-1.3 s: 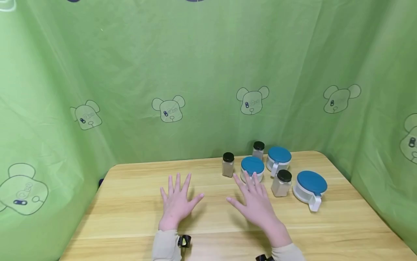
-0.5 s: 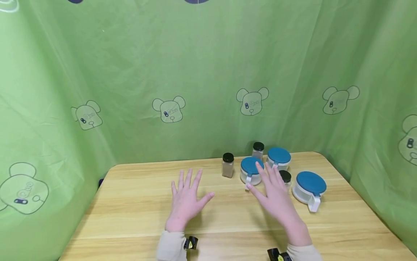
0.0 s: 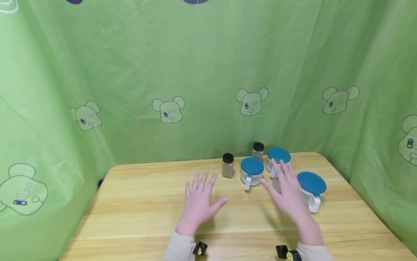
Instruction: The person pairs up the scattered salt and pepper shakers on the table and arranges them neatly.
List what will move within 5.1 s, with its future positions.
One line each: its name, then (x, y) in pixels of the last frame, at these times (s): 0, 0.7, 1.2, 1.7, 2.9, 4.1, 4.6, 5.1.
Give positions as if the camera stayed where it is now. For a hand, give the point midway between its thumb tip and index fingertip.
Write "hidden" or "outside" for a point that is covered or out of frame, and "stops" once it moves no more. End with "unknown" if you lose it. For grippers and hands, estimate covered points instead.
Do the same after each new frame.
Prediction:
left hand: (232, 184) (253, 194) (266, 196) (278, 191) (291, 178) (292, 181) stops
right hand: (276, 169) (304, 168) (315, 172) (316, 177) unknown

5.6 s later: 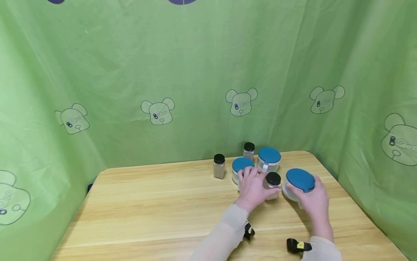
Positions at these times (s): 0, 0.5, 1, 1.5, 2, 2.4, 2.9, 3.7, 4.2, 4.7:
glass shaker with black cap: (272, 185) (267, 187) (259, 189) (250, 192) (240, 194) (232, 193) (224, 194) (209, 193) (195, 192) (187, 196)
seasoning pot with blue lid: (298, 186) (294, 184) (290, 183) (286, 183) (277, 182) (270, 182) (263, 182) (250, 184) (238, 187) (228, 189)
left hand: (283, 182) (279, 183) (271, 184) (261, 187) (251, 189) (243, 189) (236, 189) (220, 189) (207, 188) (198, 193)

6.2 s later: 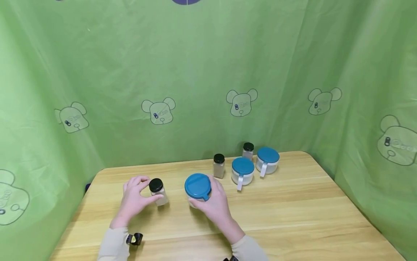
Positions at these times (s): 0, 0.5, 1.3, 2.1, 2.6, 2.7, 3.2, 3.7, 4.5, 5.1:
glass shaker with black cap: (158, 192) (147, 191) (135, 196) (129, 199) (125, 201) (124, 202) stops
seasoning pot with blue lid: (198, 191) (187, 190) (175, 194) (163, 196) (159, 198) (158, 199) (155, 199) (152, 200) stops
left hand: (168, 187) (157, 187) (146, 190) (141, 192) unknown
right hand: (209, 185) (199, 184) (187, 187) (175, 190) (171, 192) (171, 192) (167, 193) (165, 195) (163, 196) (160, 192)

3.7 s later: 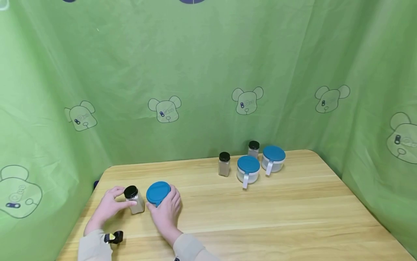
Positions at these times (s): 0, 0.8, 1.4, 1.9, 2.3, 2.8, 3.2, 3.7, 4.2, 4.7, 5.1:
left hand: (145, 195) (144, 193) (143, 189) (140, 186) (141, 184) (144, 179) (150, 179) (164, 180) (175, 181) (184, 182) (190, 181)
right hand: (171, 192) (169, 193) (167, 190) (167, 187) (169, 187) (175, 186) (182, 188) (192, 186) (205, 180) (219, 171) (228, 165)

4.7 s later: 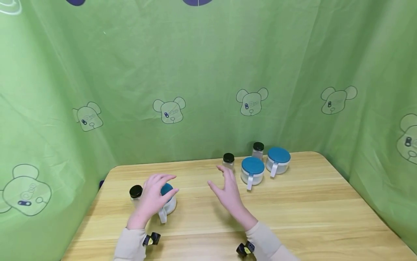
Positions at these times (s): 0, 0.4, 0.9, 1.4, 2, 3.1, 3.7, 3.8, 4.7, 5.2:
left hand: (188, 182) (194, 182) (202, 180) (210, 174) (219, 169) (233, 163) (237, 160) stops
right hand: (223, 172) (232, 166) (243, 160) (253, 159) (258, 162) (264, 165) (263, 167) stops

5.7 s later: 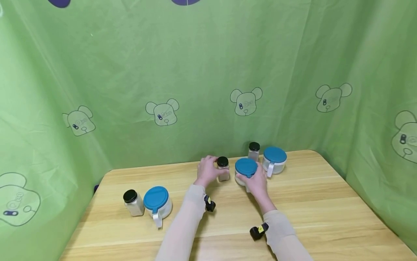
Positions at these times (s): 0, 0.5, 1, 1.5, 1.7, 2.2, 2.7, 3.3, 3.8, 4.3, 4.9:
glass shaker with black cap: (223, 169) (221, 169) (219, 169) (216, 170) (215, 171) (212, 174) (208, 176) (206, 178) (205, 181) (204, 184) (205, 188)
seasoning pot with blue lid: (246, 172) (246, 172) (247, 171) (247, 169) (246, 169) (244, 167) (242, 167) (237, 169) (236, 173) (234, 178) (230, 185)
left hand: (233, 164) (231, 165) (230, 164) (227, 165) (226, 166) (222, 168) (219, 171) (217, 172) (216, 175) (216, 179) (216, 182)
right hand: (257, 167) (258, 167) (258, 166) (257, 164) (256, 164) (254, 162) (252, 162) (247, 164) (245, 168) (245, 173) (241, 180)

